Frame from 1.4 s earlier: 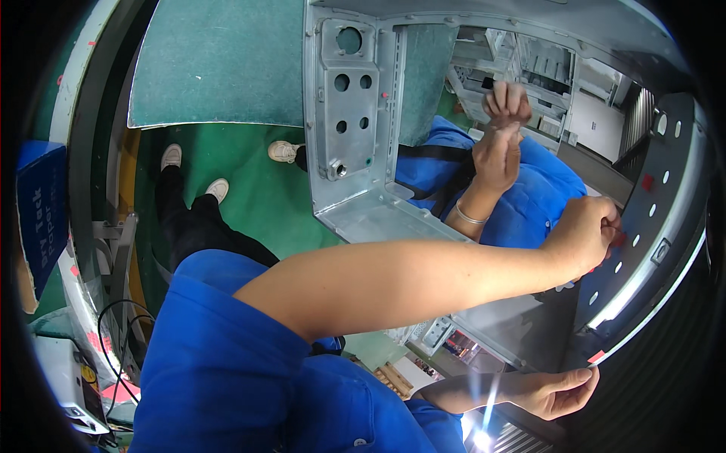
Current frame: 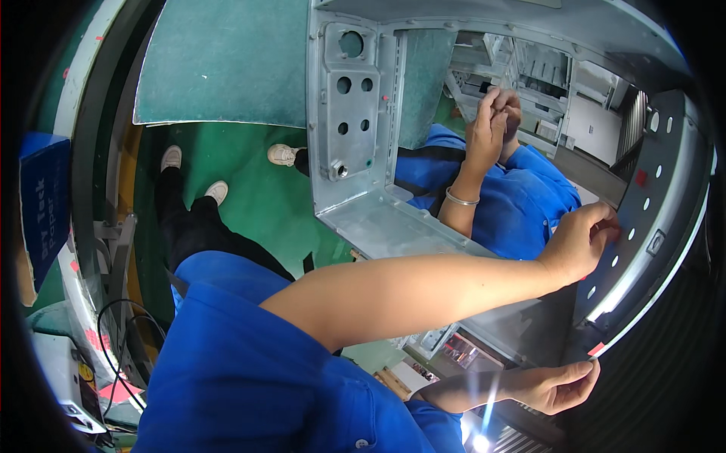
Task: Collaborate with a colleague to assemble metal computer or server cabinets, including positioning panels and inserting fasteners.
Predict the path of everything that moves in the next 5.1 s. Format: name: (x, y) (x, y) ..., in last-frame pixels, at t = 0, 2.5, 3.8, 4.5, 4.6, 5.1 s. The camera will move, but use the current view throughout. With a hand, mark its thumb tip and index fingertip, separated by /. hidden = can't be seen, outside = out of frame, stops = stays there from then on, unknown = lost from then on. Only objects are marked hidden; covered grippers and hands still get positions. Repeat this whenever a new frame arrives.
gray metal cabinet frame: (476, 159) (487, 167) (523, 272) (550, 329) (550, 329) (584, 286)
left hand: (609, 236)/(613, 229) (617, 228)/(616, 222) (616, 205)/(613, 186) (596, 218)/(599, 198) (593, 221)/(595, 201) (442, 171)/(443, 153)
right hand: (593, 368)/(597, 365) (592, 369)/(596, 365) (585, 350)/(593, 353) stops

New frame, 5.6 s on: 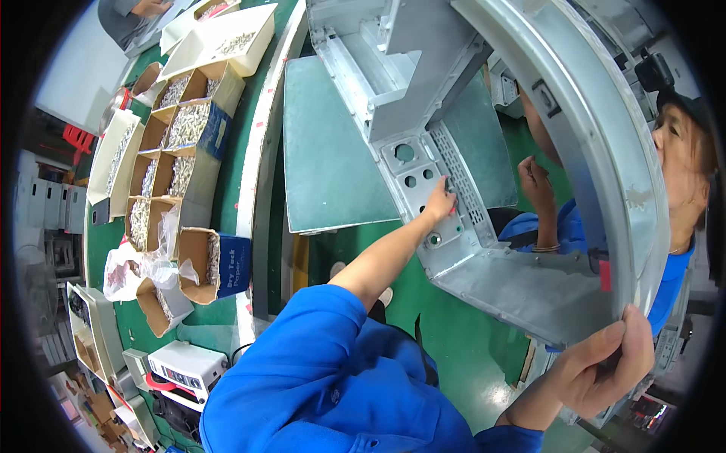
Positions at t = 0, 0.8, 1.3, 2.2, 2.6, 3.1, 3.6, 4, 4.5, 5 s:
gray metal cabinet frame: (488, 147) (525, 143) (533, 138) (531, 134) (532, 135) (533, 135) (498, 147) (476, 136) (479, 125) (479, 125)
small piece of red tape: (453, 212) (447, 209) hidden hidden hidden hidden (430, 191) (380, 253) hidden hidden
left hand: (454, 196)/(443, 176) (448, 191)/(439, 175) (443, 179)/(443, 177) (440, 177)/(440, 177) (441, 176)/(441, 176) (443, 175)/(441, 179) (436, 174)/(437, 173) (401, 222)/(406, 217) (366, 315)/(374, 309) (450, 305)/(463, 296)
right hand: (626, 327)/(640, 316) (610, 329)/(615, 322) (604, 321)/(618, 317) (606, 317)/(624, 317) (607, 319)/(625, 318) (609, 319)/(625, 319) (621, 323)/(635, 314) (600, 331)/(613, 329) (393, 313)/(390, 308) (473, 301)/(478, 295)

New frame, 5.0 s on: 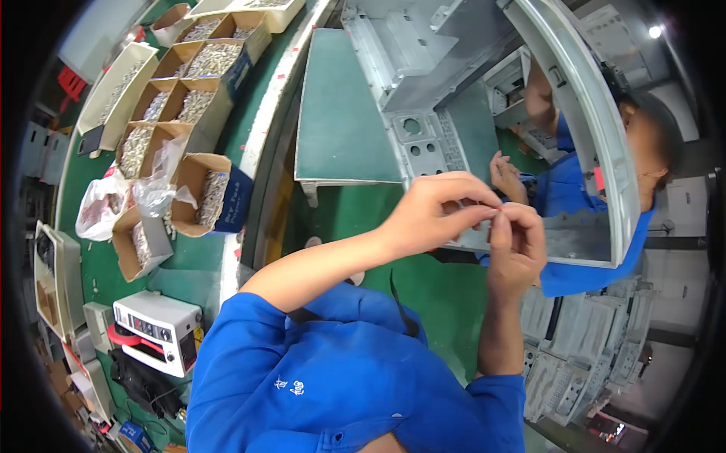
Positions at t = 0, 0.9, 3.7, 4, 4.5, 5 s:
gray metal cabinet frame: (493, 113) (493, 113) hidden (477, 114) stops
left hand: (485, 213)/(495, 205) (530, 174)/(532, 175) (595, 168)/(592, 162) stops
right hand: (497, 219)/(503, 212) (537, 214)/(556, 198) unknown

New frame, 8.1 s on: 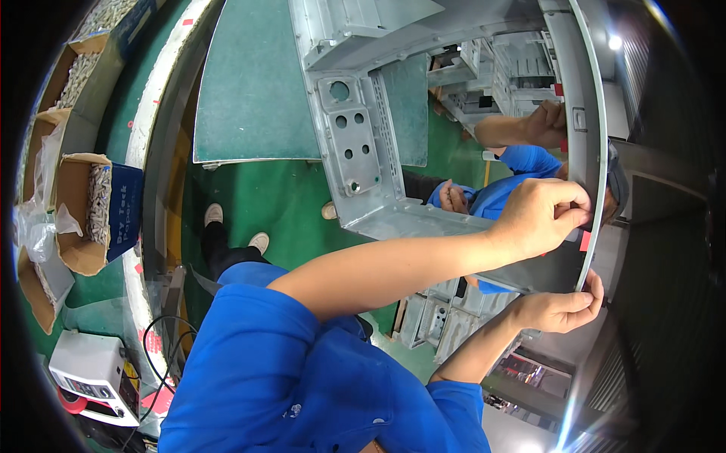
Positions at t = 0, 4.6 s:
left hand: (587, 211)/(585, 208) (417, 198)/(417, 191)

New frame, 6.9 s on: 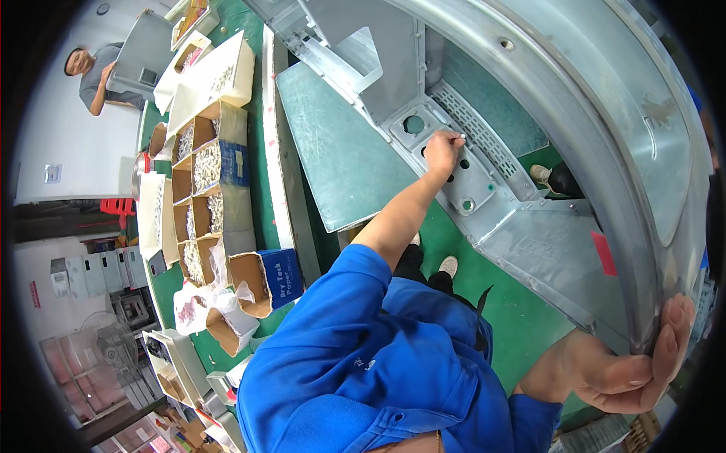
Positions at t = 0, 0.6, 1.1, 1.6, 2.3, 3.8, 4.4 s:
gray metal cabinet frame: (516, 142) (516, 142) (520, 141) (523, 137) (523, 134) (475, 205) (615, 231)
small white fastener plug: (463, 136) (464, 134) (468, 131) (472, 129) (474, 128) (431, 237) hidden
right hand: (646, 371)/(667, 327) (641, 377)/(663, 334) (642, 377)/(665, 334) (640, 383)/(663, 335) (637, 383)/(666, 338) (666, 334)/(685, 286) (578, 347)/(592, 337)

